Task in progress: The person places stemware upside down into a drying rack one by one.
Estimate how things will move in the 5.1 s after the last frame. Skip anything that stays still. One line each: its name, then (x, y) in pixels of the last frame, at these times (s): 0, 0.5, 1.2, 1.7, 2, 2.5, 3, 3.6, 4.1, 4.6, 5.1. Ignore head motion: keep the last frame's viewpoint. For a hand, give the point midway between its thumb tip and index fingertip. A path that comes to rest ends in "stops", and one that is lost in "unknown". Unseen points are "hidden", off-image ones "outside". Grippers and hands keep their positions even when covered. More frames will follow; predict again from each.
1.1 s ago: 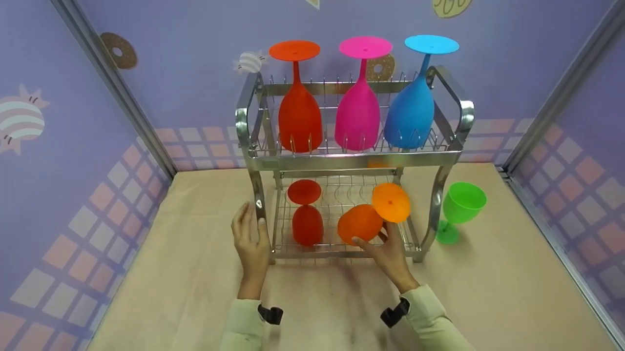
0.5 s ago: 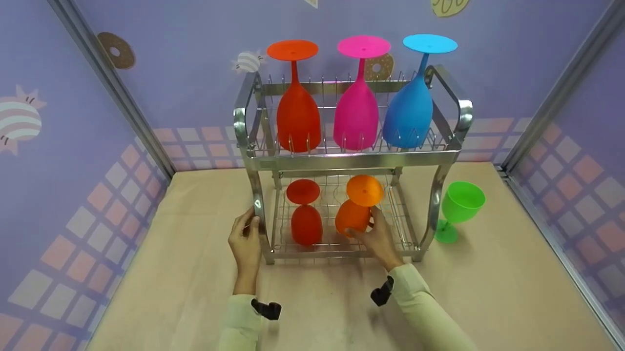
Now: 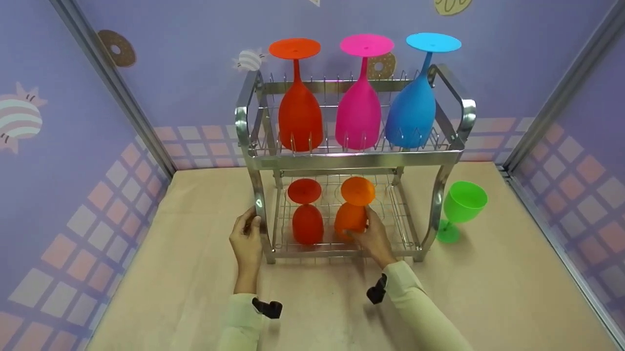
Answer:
green plastic goblet: (461, 208) (461, 208) (461, 208) (461, 208) (461, 208) (461, 208) (462, 209) (467, 213) (481, 214) (449, 216) (404, 230)
left hand: (255, 208) (255, 208) (255, 209) (255, 209) (255, 210) (255, 210) (255, 211) (255, 212) (264, 210) (304, 218) (339, 234)
right hand: (350, 211) (350, 213) (365, 215) (393, 215) (440, 206) (472, 203) (462, 203) (466, 207) (479, 210) (449, 217) (398, 230)

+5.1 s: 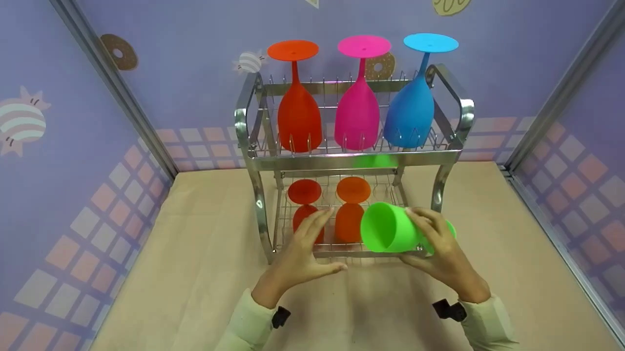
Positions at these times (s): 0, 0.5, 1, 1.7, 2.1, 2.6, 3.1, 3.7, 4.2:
green plastic goblet: (402, 230) (371, 246) (368, 245) (362, 233) (368, 236) (370, 237) (381, 232) (394, 217) (394, 211)
left hand: (338, 234) (352, 246) (347, 247) (337, 238) (343, 242) (343, 243) (306, 225) (256, 212) (258, 213)
right hand: (398, 230) (362, 247) (356, 248) (375, 237) (367, 237) (366, 237) (374, 232) (390, 217) (390, 212)

